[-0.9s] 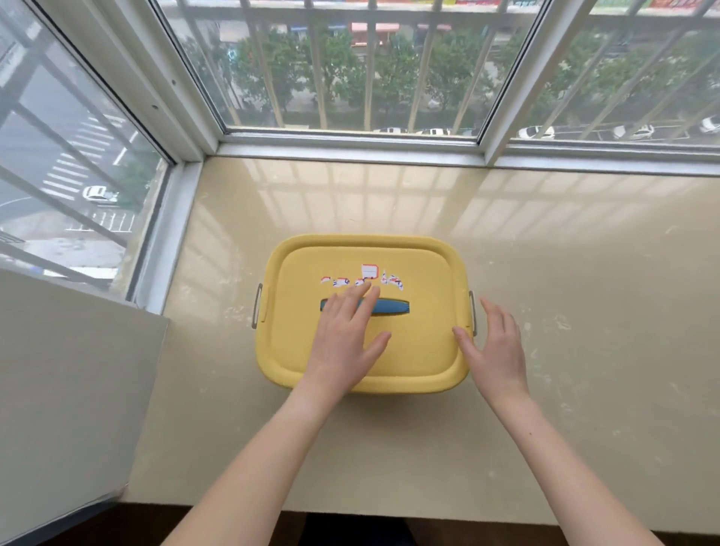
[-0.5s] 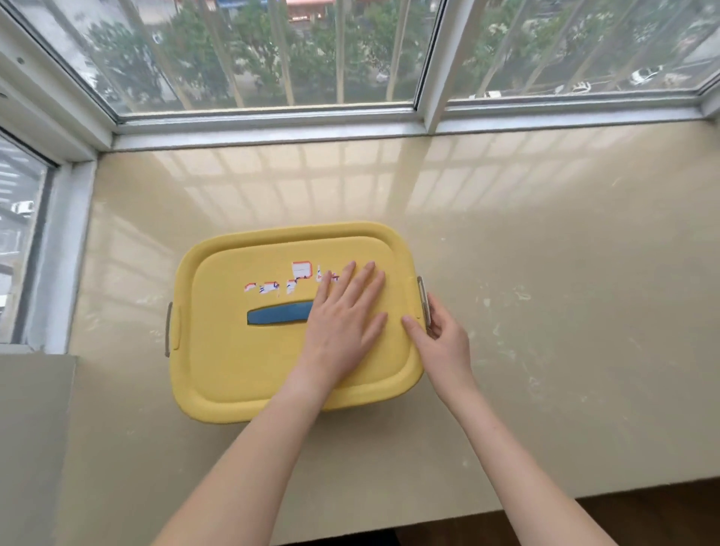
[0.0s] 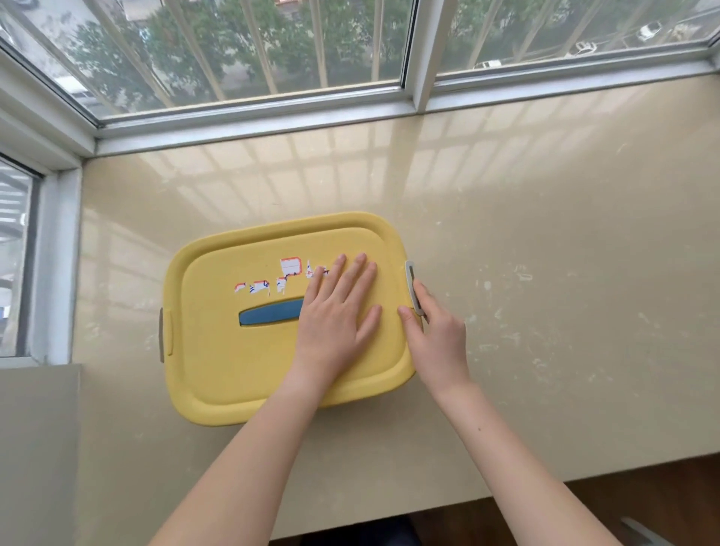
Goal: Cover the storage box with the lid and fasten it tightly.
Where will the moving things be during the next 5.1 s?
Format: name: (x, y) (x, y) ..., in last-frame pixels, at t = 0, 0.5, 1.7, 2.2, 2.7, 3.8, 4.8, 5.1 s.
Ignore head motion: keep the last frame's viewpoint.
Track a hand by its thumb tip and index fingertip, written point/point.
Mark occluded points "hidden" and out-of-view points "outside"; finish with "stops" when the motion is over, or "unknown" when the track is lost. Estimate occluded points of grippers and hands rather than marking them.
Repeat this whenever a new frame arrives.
left hand: (376, 303)/(368, 264) (375, 303)/(367, 263) (251, 318)/(242, 280) (182, 360)/(136, 325) (183, 363)/(162, 331) (185, 347)/(167, 310) (200, 361)/(153, 313) (211, 346)/(159, 302)
right hand: (403, 310)/(415, 281) (399, 313)/(421, 278) (350, 301)/(366, 245) (204, 360)/(210, 302) (208, 358)/(214, 303) (210, 359)/(216, 304) (361, 323)/(375, 272) (370, 321)/(391, 262)

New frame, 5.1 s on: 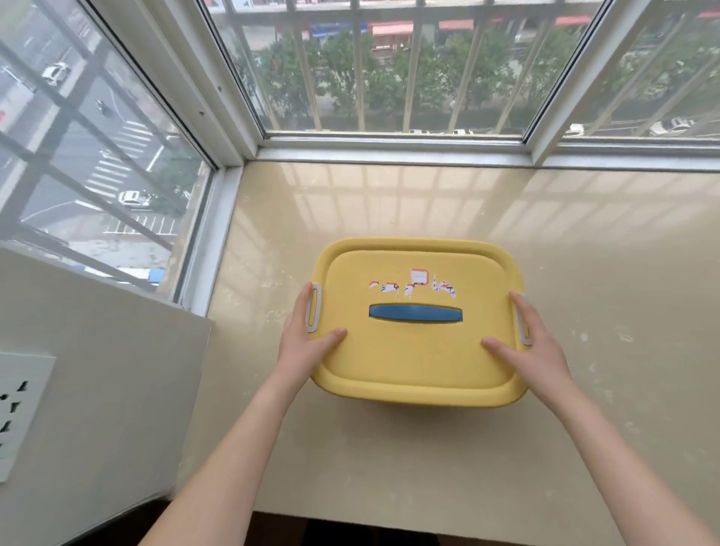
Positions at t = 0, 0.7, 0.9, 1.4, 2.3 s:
yellow lidded storage box: (417, 322) (443, 396) (420, 368) (317, 221) (310, 166)
left hand: (344, 328)/(311, 282) (318, 396)/(289, 319) (271, 367)/(236, 289) (188, 239)/(153, 170) (253, 178)/(239, 149)
right hand: (484, 339)/(512, 291) (551, 426)/(591, 356) (557, 402)/(607, 315) (443, 239)/(479, 156) (357, 168)/(376, 139)

